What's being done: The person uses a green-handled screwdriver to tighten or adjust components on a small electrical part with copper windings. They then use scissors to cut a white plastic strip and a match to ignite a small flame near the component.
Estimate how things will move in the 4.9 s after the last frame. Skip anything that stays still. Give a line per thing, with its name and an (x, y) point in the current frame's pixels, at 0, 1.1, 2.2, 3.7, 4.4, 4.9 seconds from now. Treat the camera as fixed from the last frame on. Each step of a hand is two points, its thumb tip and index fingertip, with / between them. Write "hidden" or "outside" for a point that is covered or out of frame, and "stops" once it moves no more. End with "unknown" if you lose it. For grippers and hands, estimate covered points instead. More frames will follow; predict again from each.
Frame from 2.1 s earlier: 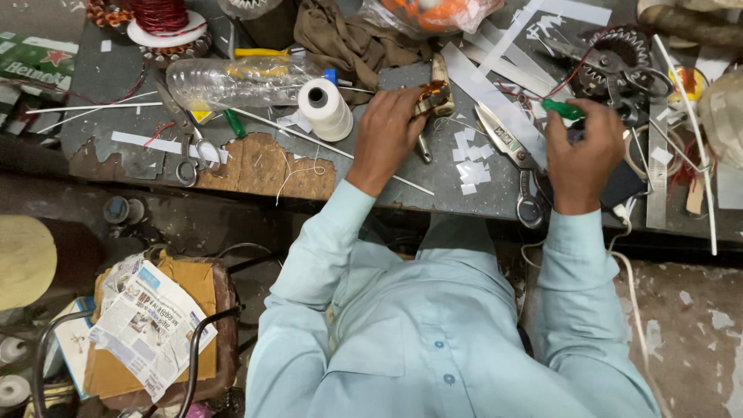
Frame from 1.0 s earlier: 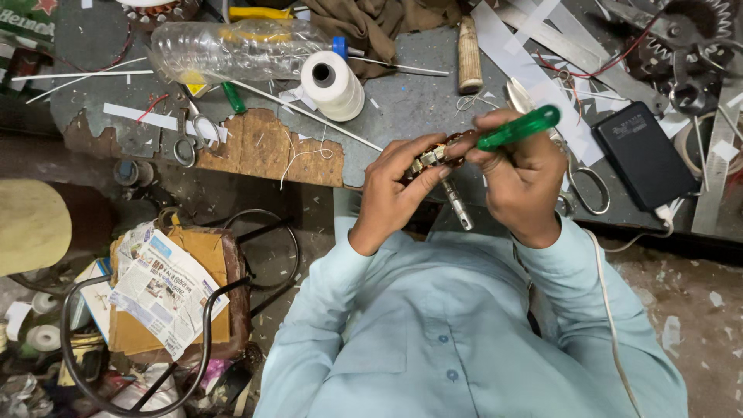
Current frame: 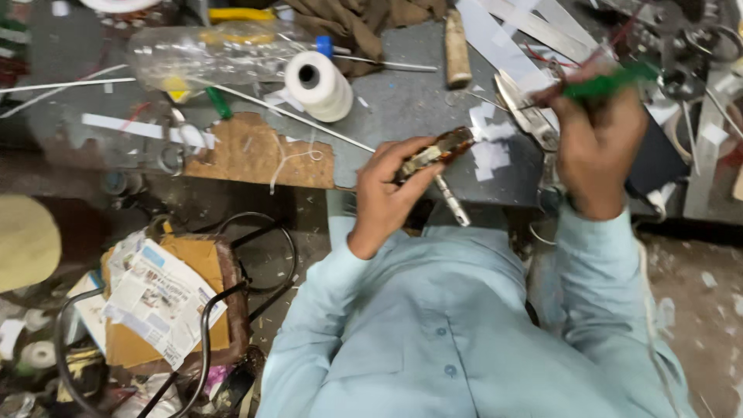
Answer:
copper-wound motor stator with shaft: (437, 153) (455, 151) (444, 169) (455, 173) (446, 174) (453, 179)
green-handled screwdriver: (590, 88) (537, 115) stops
large steel scissors: (536, 125) (536, 125) (544, 192) (514, 164) (517, 131) (517, 131)
small white insulation piece: hidden hidden (456, 118) (464, 124) (471, 177) (472, 185)
left hand: (438, 168)/(428, 138) (456, 174)/(440, 129) (446, 132)/(449, 107) (451, 141)/(439, 122) (449, 195)/(440, 158) (454, 204)/(445, 162)
right hand: (552, 94)/(558, 92) (508, 169)/(504, 156) (505, 244)/(518, 222) (509, 181)/(521, 150) (480, 181)/(481, 172) (483, 186)/(484, 180)

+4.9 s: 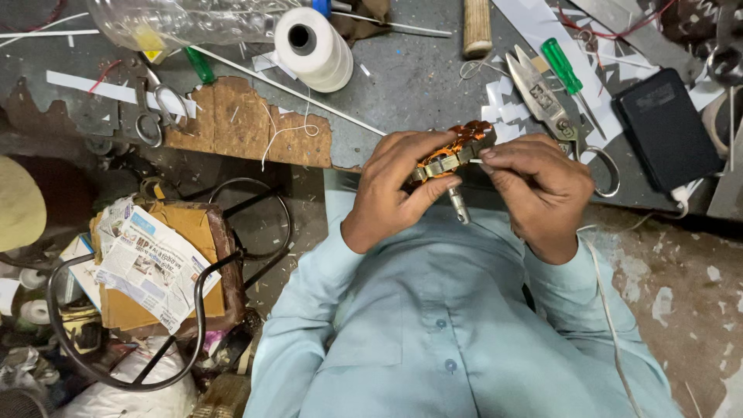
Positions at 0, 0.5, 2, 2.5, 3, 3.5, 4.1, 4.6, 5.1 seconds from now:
copper-wound motor stator with shaft: (455, 154) (455, 154) (452, 171) (448, 164) (461, 140) (438, 148) (449, 141) (454, 141) (432, 130)
green-handled screwdriver: (571, 82) (571, 82) (571, 82) (571, 82) (627, 85) (537, 131) (617, 146) (519, 217) (548, 85)
small white insulation piece: (476, 161) (466, 175) hidden hidden hidden hidden hidden hidden hidden
left hand: (456, 183)/(446, 135) (453, 185)/(445, 149) (459, 201)/(456, 163) (439, 193)/(440, 158) (441, 171)/(448, 128) (457, 173)/(453, 116) (450, 161)/(445, 125) (453, 160)/(449, 125) (423, 156)/(415, 121)
right hand: (489, 162)/(491, 156) (480, 180)/(481, 173) (467, 191)/(476, 145) (476, 182)/(484, 134) (585, 91)/(605, 78) (500, 145)/(509, 120) (585, 150)/(608, 124) (488, 202)/(494, 203) (520, 148)/(505, 132)

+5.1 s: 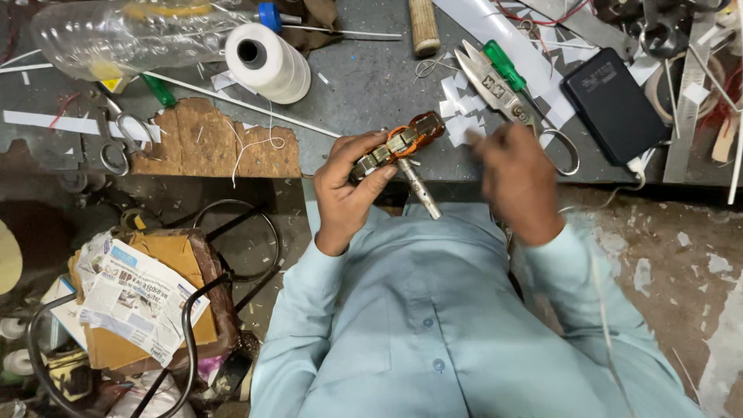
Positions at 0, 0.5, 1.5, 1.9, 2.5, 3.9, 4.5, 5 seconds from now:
copper-wound motor stator with shaft: (398, 144) (404, 153) (409, 154) (410, 156) (419, 167) (425, 172) (430, 177) (432, 178)
green-handled screwdriver: (513, 79) (513, 79) (513, 79) (513, 79) (513, 79) (502, 76) (519, 251) (533, 244)
small white insulation piece: hidden hidden (452, 174) (427, 164) (426, 181) hidden hidden hidden
left hand: (393, 169)/(381, 137) (403, 175)/(391, 141) (412, 179)/(398, 141) (414, 180)/(403, 144) (423, 204)/(411, 151) (426, 214)/(427, 182) (432, 224)/(440, 186) (437, 225)/(445, 187)
right hand: (488, 152)/(472, 137) (455, 193)/(469, 158) (467, 177)/(465, 169) (448, 164)/(442, 158) (430, 184)/(432, 150) (521, 100)/(524, 90) (502, 258)/(519, 233) (534, 246)/(523, 226)

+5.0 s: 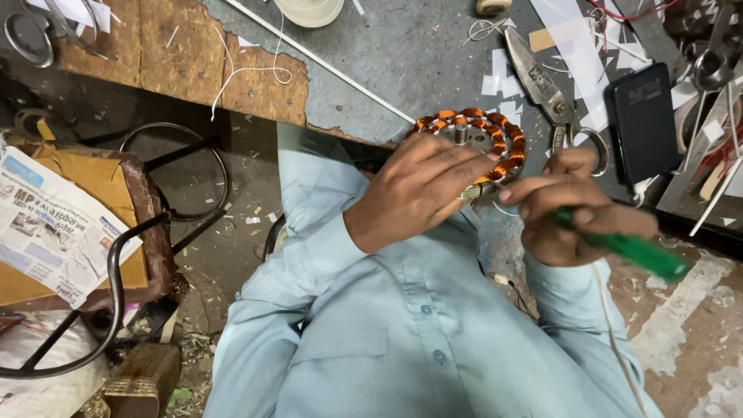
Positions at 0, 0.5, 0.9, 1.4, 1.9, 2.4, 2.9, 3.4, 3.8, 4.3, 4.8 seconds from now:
copper-wound motor stator with shaft: (472, 145) (476, 144) (473, 144) (473, 145) (473, 142) (476, 134) (468, 119) (450, 91) (477, 109) (470, 120) (449, 120)
green-handled screwdriver: (604, 238) (622, 245) (585, 280) (619, 278) (606, 278) (613, 253) hidden hidden hidden (667, 156) (552, 145)
left hand: (465, 199)/(492, 158) (469, 195)/(496, 151) (470, 197)/(498, 154) (470, 200)/(500, 153) (476, 197)/(500, 153) (474, 181)/(489, 137) (461, 143)/(460, 100) (444, 114)/(439, 70) (475, 149)/(478, 96) (444, 151)/(468, 92) (454, 143)/(457, 93)
right hand: (590, 238)/(580, 214) (621, 241)/(651, 220) (524, 255)/(572, 253) (535, 267)/(578, 253) (574, 271)/(610, 250) (569, 235)/(612, 221) (692, 326)/(741, 310) (725, 354)/outside (683, 322)/(722, 295) (656, 183)/(680, 140) (514, 153)/(532, 112)

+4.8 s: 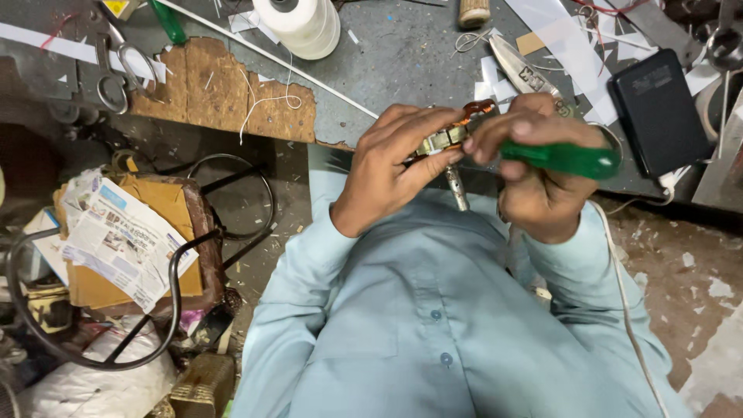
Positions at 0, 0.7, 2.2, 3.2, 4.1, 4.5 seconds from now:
copper-wound motor stator with shaft: (450, 136) (452, 131) (445, 130) (448, 138) (447, 166) (448, 167)
green-handled screwdriver: (543, 157) (497, 222) (525, 68) stops
left hand: (456, 157)/(456, 112) (452, 150)/(450, 114) (447, 156)/(441, 113) (451, 159)/(450, 122) (454, 198)/(450, 161) (456, 219)/(458, 184)
right hand: (509, 165)/(524, 126) (490, 201)/(492, 196) (484, 140)/(485, 133) (476, 159)/(470, 147) (462, 194)/(468, 153) (461, 211)/(470, 173)

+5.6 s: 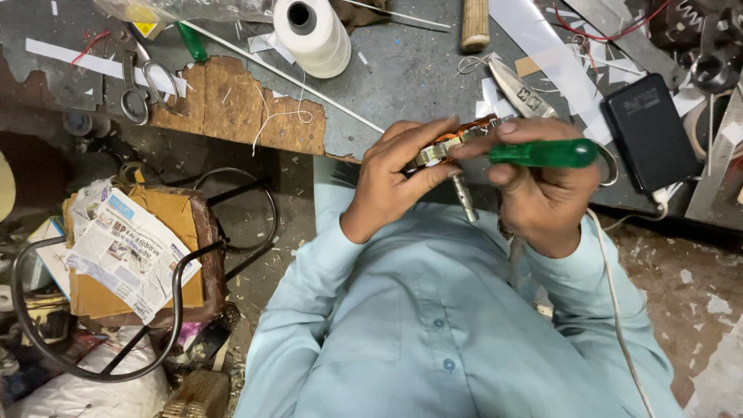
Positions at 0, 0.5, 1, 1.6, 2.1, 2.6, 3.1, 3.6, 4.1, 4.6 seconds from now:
copper-wound motor stator with shaft: (447, 149) (458, 148) (445, 145) (445, 149) (454, 154) (452, 158) (451, 164) (446, 166) (450, 170) (441, 146)
green-handled screwdriver: (525, 154) (615, 159) (636, 63) (544, 101) (544, 101) (544, 101) (544, 101) (544, 101) (544, 101) (535, 81)
small white insulation piece: hidden hidden hidden (483, 189) (470, 164) (463, 169) (458, 172) (456, 180) hidden hidden
left hand: (452, 174)/(447, 120) (459, 168)/(458, 132) (442, 165)/(439, 132) (441, 173)/(434, 135) (453, 180)/(447, 141) (448, 183)/(450, 145) (449, 183)/(451, 147) (450, 197)/(449, 156) (453, 205)/(450, 172) (427, 168)/(422, 129)
right hand: (500, 174)/(506, 133) (569, 170)/(597, 133) (609, 70)/(615, 59) (494, 191)/(495, 183) (487, 168)/(489, 162) (464, 191)/(457, 178) (466, 187)/(454, 171) (471, 185)/(472, 159) (469, 204)/(476, 161) (543, 96)/(553, 92)

